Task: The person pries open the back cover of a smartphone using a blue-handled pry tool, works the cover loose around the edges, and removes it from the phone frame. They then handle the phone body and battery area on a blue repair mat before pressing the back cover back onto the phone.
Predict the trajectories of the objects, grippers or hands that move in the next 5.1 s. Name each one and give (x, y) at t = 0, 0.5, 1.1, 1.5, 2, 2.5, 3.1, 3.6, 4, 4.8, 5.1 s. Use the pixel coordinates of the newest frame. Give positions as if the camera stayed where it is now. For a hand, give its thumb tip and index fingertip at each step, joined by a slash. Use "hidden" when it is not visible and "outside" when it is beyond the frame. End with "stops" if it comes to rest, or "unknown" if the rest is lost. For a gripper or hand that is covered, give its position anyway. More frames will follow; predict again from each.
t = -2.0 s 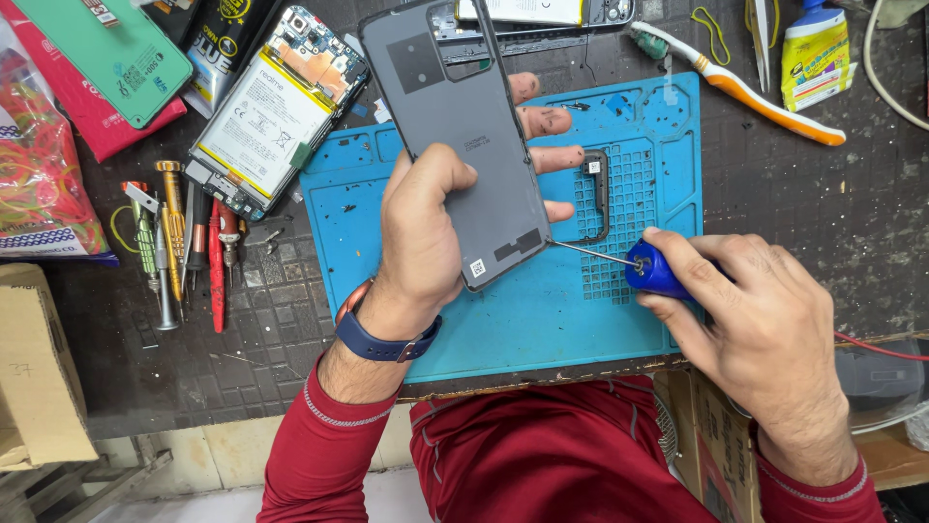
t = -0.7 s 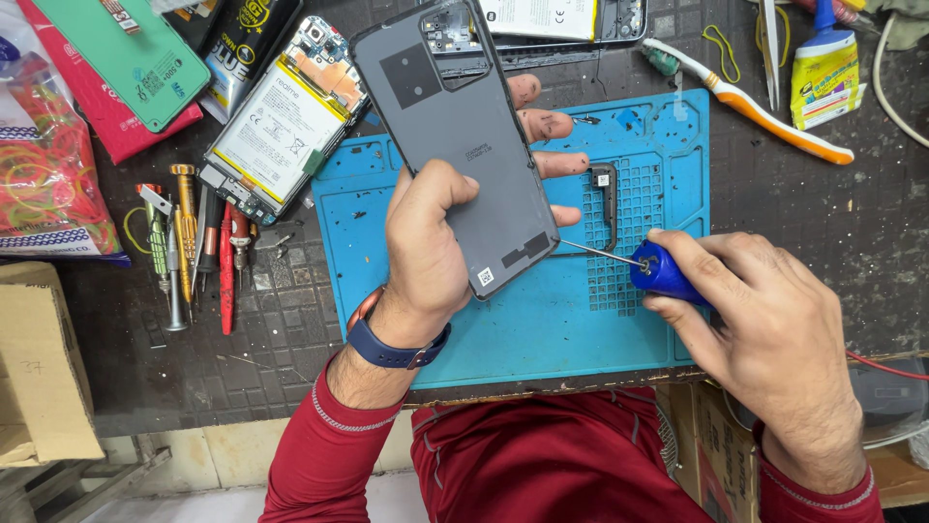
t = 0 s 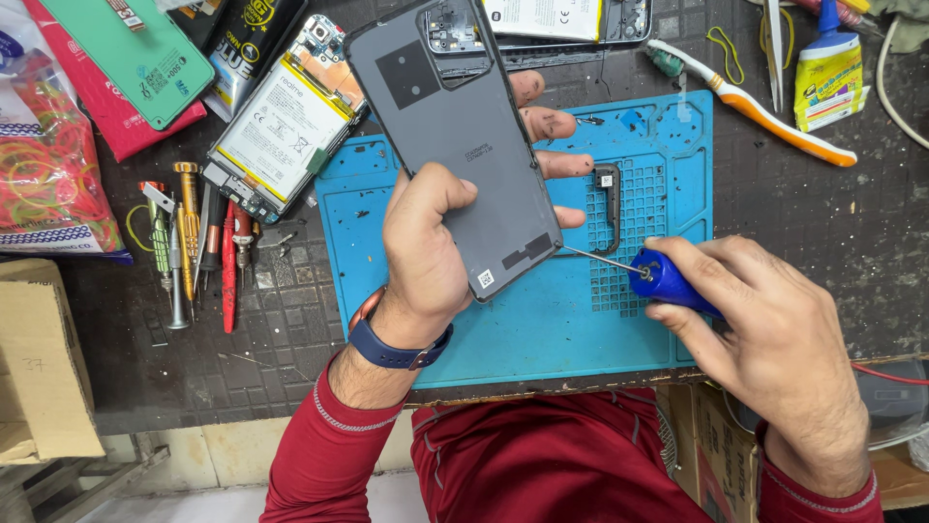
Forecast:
gray phone back cover: (454, 148) (450, 151) (601, 325) (606, 322) (578, 342) (348, 239) (450, 189) (464, 189) (477, 175) (469, 180) (459, 181)
blue-handled rotary pry tool: (663, 279) (685, 284) (711, 272) (723, 273) (697, 293) (879, 297) (691, 320) (641, 320) stops
left hand: (462, 183)/(527, 78) (371, 126)/(522, 134) (590, 278)/(593, 246) (582, 295)/(554, 275) (553, 316)/(524, 306) (293, 165)/(295, 155) (366, 102)/(544, 124) (447, 175)/(509, 113) (448, 167)/(542, 79) (425, 183)/(542, 86) (405, 198)/(521, 92)
right hand: (649, 313)/(655, 243) (654, 299)/(677, 239) (706, 294)/(712, 228) (714, 298)/(717, 225) (695, 325)/(707, 256) (838, 303)/(886, 228) (667, 337)/(694, 274) (615, 339)/(641, 280) (615, 339)/(631, 274) (616, 340)/(632, 277) (619, 343)/(636, 282)

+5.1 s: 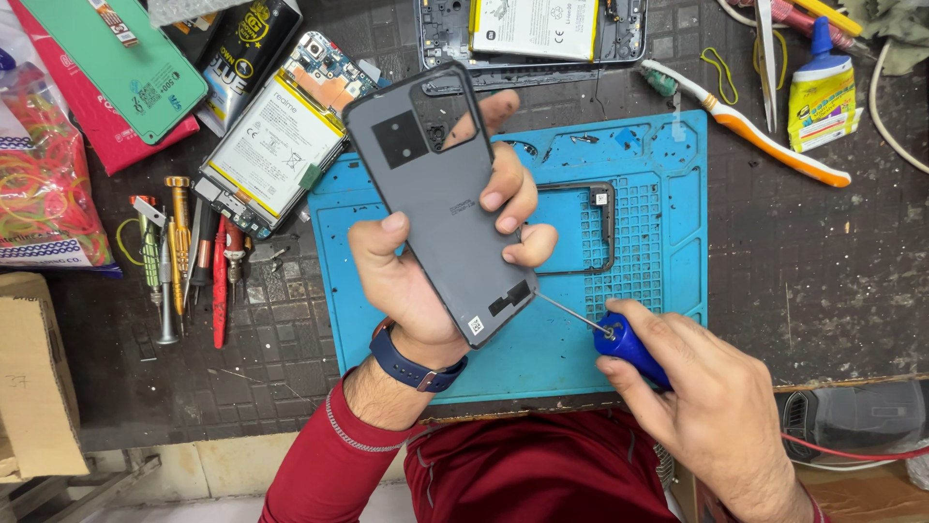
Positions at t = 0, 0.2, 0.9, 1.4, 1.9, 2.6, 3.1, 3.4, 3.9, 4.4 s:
gray phone back cover: (443, 203) (438, 209) (426, 217) (423, 221) (422, 220) (419, 222) (411, 228) (400, 239) (401, 273) (394, 307)
blue-handled rotary pry tool: (627, 344) (628, 348) (627, 354) (621, 355) (619, 355) (607, 372) (599, 393) (600, 394) (601, 395) (611, 388)
left hand: (387, 222)/(505, 116) (383, 231)/(497, 115) (376, 255)/(474, 123) (379, 263)/(465, 131) (382, 267)/(463, 127) (393, 273)/(451, 133) (404, 283)/(433, 117) (408, 297)/(411, 127) (434, 338)/(389, 168) (436, 362)/(377, 196)
right hand: (603, 361)/(619, 301) (603, 364)/(621, 306) (601, 367)/(620, 310) (597, 369)/(614, 314) (596, 367)/(615, 314) (587, 383)/(598, 331) (578, 408)/(586, 353) (582, 406)/(588, 353) (584, 410)/(590, 359) (592, 404)/(599, 351)

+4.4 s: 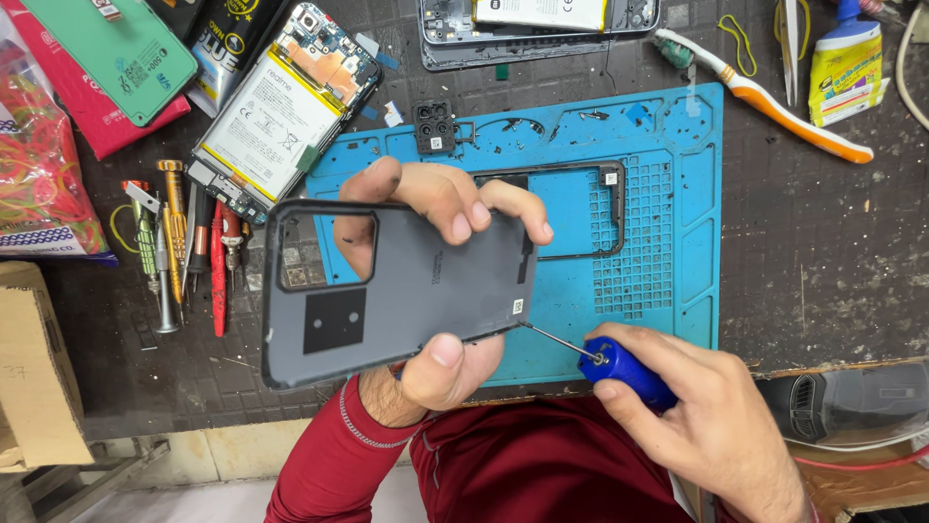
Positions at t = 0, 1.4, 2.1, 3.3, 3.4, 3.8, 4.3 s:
gray phone back cover: (404, 288) (405, 256) (412, 255) (420, 279) (419, 279) (423, 227) (470, 197)
blue-handled rotary pry tool: (621, 369) (603, 367) (589, 365) (563, 368) (563, 368) (573, 359) (585, 345)
left hand: (448, 343)/(383, 172) (423, 318)/(417, 146) (427, 316)/(423, 150) (384, 409)/(448, 186) (383, 416)/(447, 184) (283, 297)/(470, 168) (343, 201)/(421, 86)
right hand: (602, 385)/(609, 333) (587, 385)/(582, 340) (573, 381)/(568, 340) (547, 387)/(548, 347) (549, 387)/(548, 347) (554, 378)/(553, 332) (571, 362)/(592, 302)

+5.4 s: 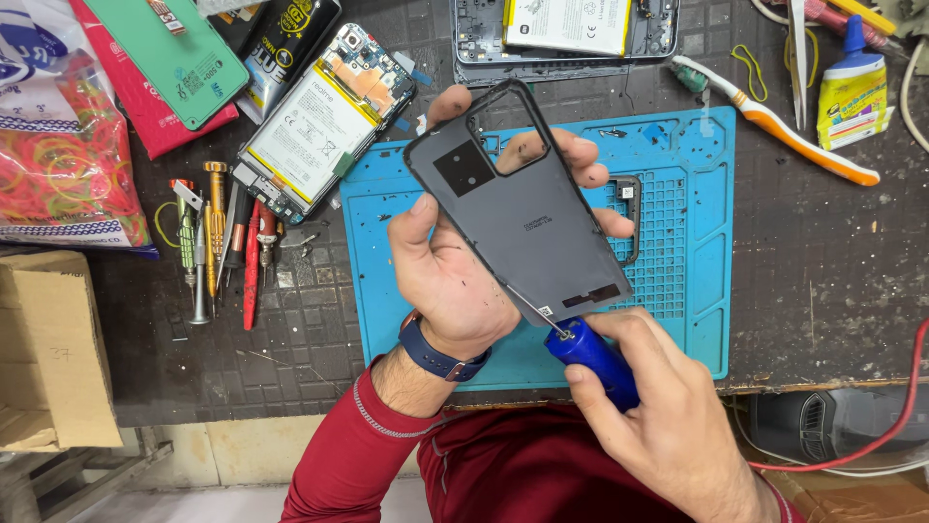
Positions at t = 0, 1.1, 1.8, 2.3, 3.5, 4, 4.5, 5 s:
gray phone back cover: (520, 211) (516, 210) (507, 225) (527, 230) (574, 376) (582, 386) (589, 332) (488, 214)
blue-handled rotary pry tool: (588, 356) (572, 355) (574, 368) (582, 369) (673, 309) (673, 324) (727, 255) (699, 178)
left hand: (420, 190)/(470, 117) (403, 186)/(465, 137) (367, 207)/(457, 211) (392, 238)/(433, 231) (587, 270)/(568, 264) (578, 260)/(540, 273) (599, 251)/(637, 194) (465, 150)/(515, 186)
right hand: (573, 365)/(592, 328) (560, 368)/(575, 324) (561, 383)/(572, 330) (571, 387)/(583, 335) (646, 348)/(645, 299) (649, 359)/(650, 310) (681, 302)/(689, 247) (660, 209)/(678, 149)

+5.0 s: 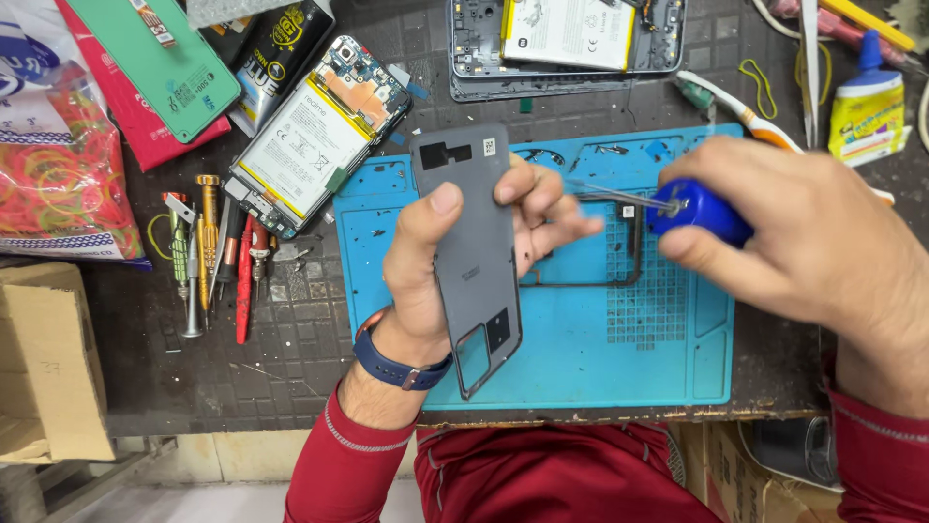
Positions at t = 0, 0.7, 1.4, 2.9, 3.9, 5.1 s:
gray phone back cover: (470, 254) (489, 247) (482, 259) (422, 248) (530, 334) (538, 318)
blue-handled rotary pry tool: (697, 214) (644, 246) (643, 252) (631, 284) (679, 234) (755, 235)
left hand: (444, 190)/(500, 223) (476, 188)/(520, 218) (456, 188)/(508, 228) (340, 200)/(435, 212) (560, 234)/(586, 223) (492, 203)/(473, 238)
right hand: (655, 244)/(675, 180) (623, 277)/(645, 220) (615, 281)/(649, 233) (612, 317)/(615, 256) (636, 253)/(677, 190) (716, 263)/(757, 199)

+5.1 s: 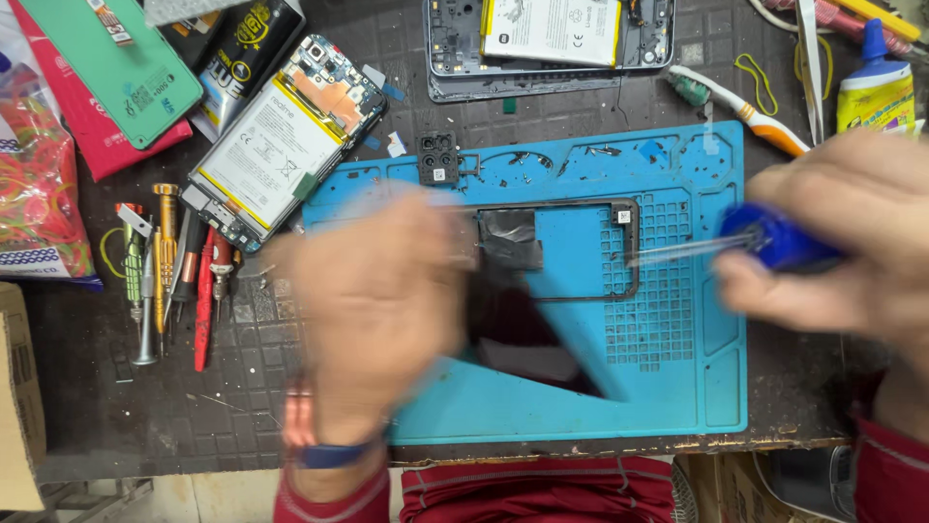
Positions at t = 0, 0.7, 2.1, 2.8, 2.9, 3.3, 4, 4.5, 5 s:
gray phone back cover: (523, 331) (197, 273) (369, 271) (447, 313) (612, 264) (336, 123) (427, 161) (437, 159) (455, 162)
blue-handled rotary pry tool: (777, 238) (794, 208) (579, 352) (607, 344) (602, 332) (655, 343) (656, 275) (649, 288) (653, 286)
left hand: (457, 177)/(439, 232) (184, 177)/(256, 102) (277, 189)/(409, 95) (365, 224)/(475, 147) (383, 344)/(491, 141) (413, 253)/(472, 134) (472, 230)/(526, 181) (468, 222)/(528, 184) (488, 216)/(542, 180)
right hand: (733, 272)/(777, 197) (714, 241)/(772, 175) (555, 370)/(565, 289) (569, 338)/(593, 260) (569, 349)/(587, 254) (633, 382)/(615, 295) (627, 308)/(626, 225) (620, 322)/(629, 243) (624, 316)/(633, 241)

